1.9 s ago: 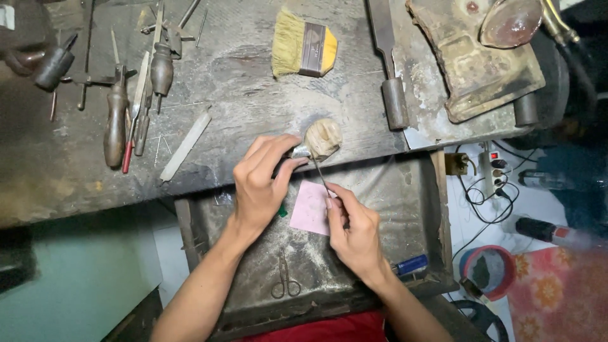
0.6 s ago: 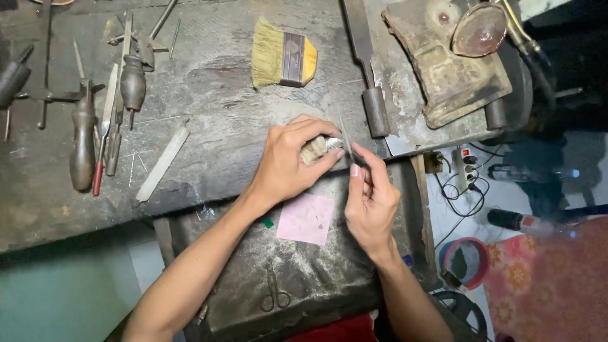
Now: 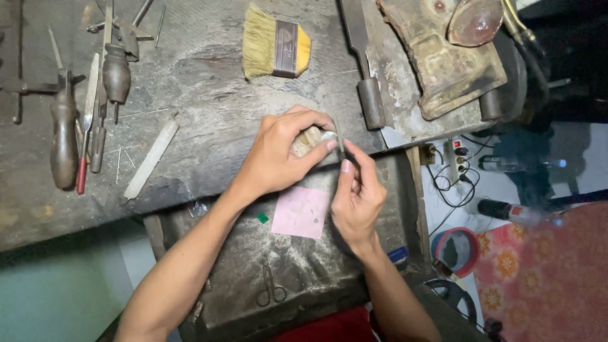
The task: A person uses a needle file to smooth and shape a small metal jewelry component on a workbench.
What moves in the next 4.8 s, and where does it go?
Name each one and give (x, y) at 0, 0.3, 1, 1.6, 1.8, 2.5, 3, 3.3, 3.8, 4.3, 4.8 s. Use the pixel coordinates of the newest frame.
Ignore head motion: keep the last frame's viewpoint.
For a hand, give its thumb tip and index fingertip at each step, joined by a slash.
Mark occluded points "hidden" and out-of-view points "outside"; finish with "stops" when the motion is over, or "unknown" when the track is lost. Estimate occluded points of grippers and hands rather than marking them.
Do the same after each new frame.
thin metal needle file: (343, 155) (350, 154) (338, 145) (337, 165) (340, 138) (338, 165) (339, 158) (339, 166) (339, 168) (340, 166) (340, 157)
right hand: (354, 164)/(347, 143) (358, 166)/(355, 147) (342, 159)/(334, 146) (339, 181)/(334, 168) (342, 153)/(335, 142) (340, 177)/(336, 163) (341, 169)/(337, 154) (340, 177)/(335, 161) (341, 183)/(338, 168) (343, 177)/(338, 161) (343, 170)/(339, 156)

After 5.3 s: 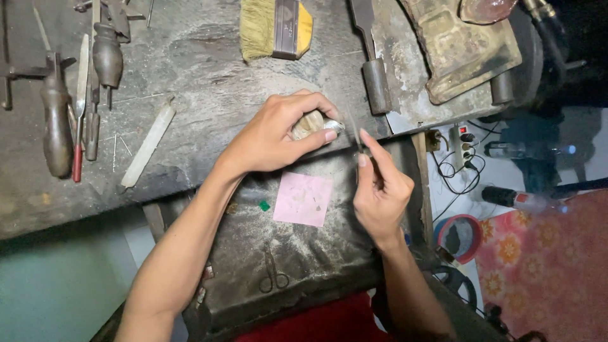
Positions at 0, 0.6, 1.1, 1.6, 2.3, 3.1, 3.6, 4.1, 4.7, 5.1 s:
thin metal needle file: (359, 143) (346, 155) (344, 140) (344, 129) (368, 140) (364, 135) (369, 138) (366, 137) (354, 130) (354, 131)
right hand: (366, 153)/(362, 131) (350, 167)/(341, 154) (344, 155)/(338, 144) (355, 142)/(342, 140) (390, 150)/(371, 156) (395, 150)/(367, 147) (402, 155)/(374, 152) (395, 159)/(367, 148) (387, 155)/(356, 142) (383, 152)/(355, 145)

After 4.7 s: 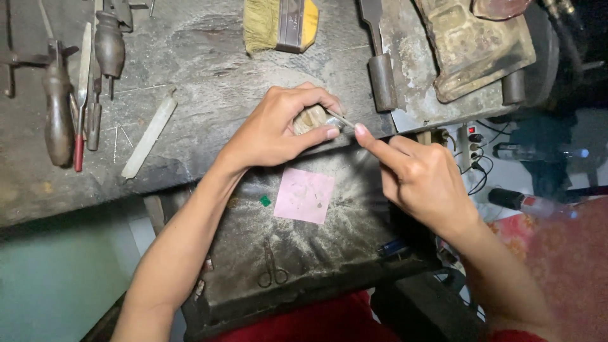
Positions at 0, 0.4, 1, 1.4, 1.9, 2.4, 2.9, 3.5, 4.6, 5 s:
thin metal needle file: (356, 127) (356, 128) (373, 141) (372, 141) (366, 141) (348, 134) (349, 120) (341, 151) (351, 125) (353, 127)
right hand: (389, 154)/(358, 139) (386, 151)/(357, 142) (399, 161)/(372, 153) (397, 158)/(372, 155) (384, 154)/(362, 151) (353, 152)/(341, 140) (345, 140)/(340, 127) (337, 166)/(331, 154) (359, 139)/(343, 139) (374, 141)/(353, 145)

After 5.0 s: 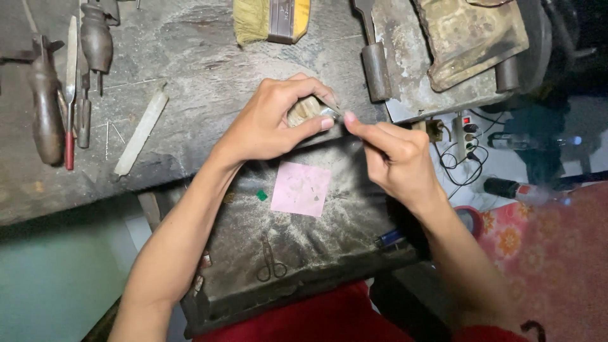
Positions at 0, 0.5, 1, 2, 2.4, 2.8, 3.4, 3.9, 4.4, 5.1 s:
thin metal needle file: (347, 117) (340, 111) (347, 115) (366, 128) (363, 130) (359, 133) (341, 119) (341, 115) (338, 133) (341, 113)
right hand: (369, 130)/(347, 135) (373, 128)/(343, 126) (379, 136)/(349, 127) (404, 155)/(369, 129) (390, 148)/(362, 129) (381, 150)/(360, 136) (340, 137)/(341, 120) (339, 138)/(337, 121) (336, 150)/(331, 136) (338, 131)/(333, 118)

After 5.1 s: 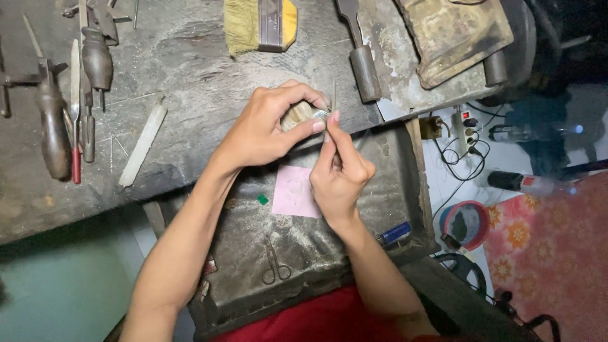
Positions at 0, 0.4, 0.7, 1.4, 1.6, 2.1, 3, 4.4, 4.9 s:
thin metal needle file: (333, 117) (333, 122) (332, 145) (354, 147) (346, 139) (348, 133) (358, 129) (374, 148) (359, 133)
right hand: (332, 134)/(326, 122) (331, 137)/(325, 125) (332, 160)/(325, 148) (359, 153)/(352, 141) (353, 154)/(347, 133) (357, 145)/(344, 134) (379, 136)/(358, 144) (391, 159)/(377, 121) (374, 142)/(361, 132)

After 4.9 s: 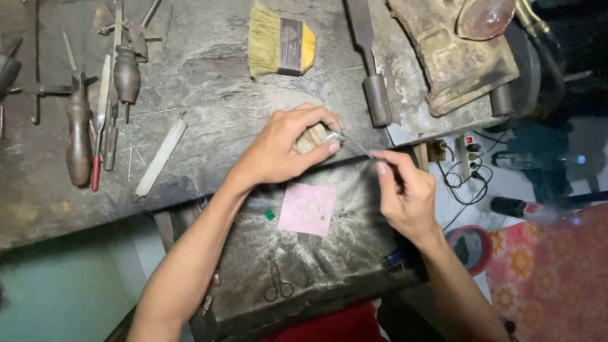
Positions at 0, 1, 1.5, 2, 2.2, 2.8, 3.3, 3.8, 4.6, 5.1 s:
thin metal needle file: (370, 155) (364, 152) (366, 149) (353, 142) (351, 140) (366, 150) (354, 143) (341, 136) (347, 139) (352, 150)
right hand: (385, 165)/(372, 155) (383, 162)/(364, 158) (384, 159)/(365, 159) (377, 153)/(354, 152) (376, 152)/(350, 149) (394, 165)/(366, 159) (382, 159)/(354, 151) (368, 150)/(341, 144) (364, 154)/(345, 148) (355, 152)/(353, 130)

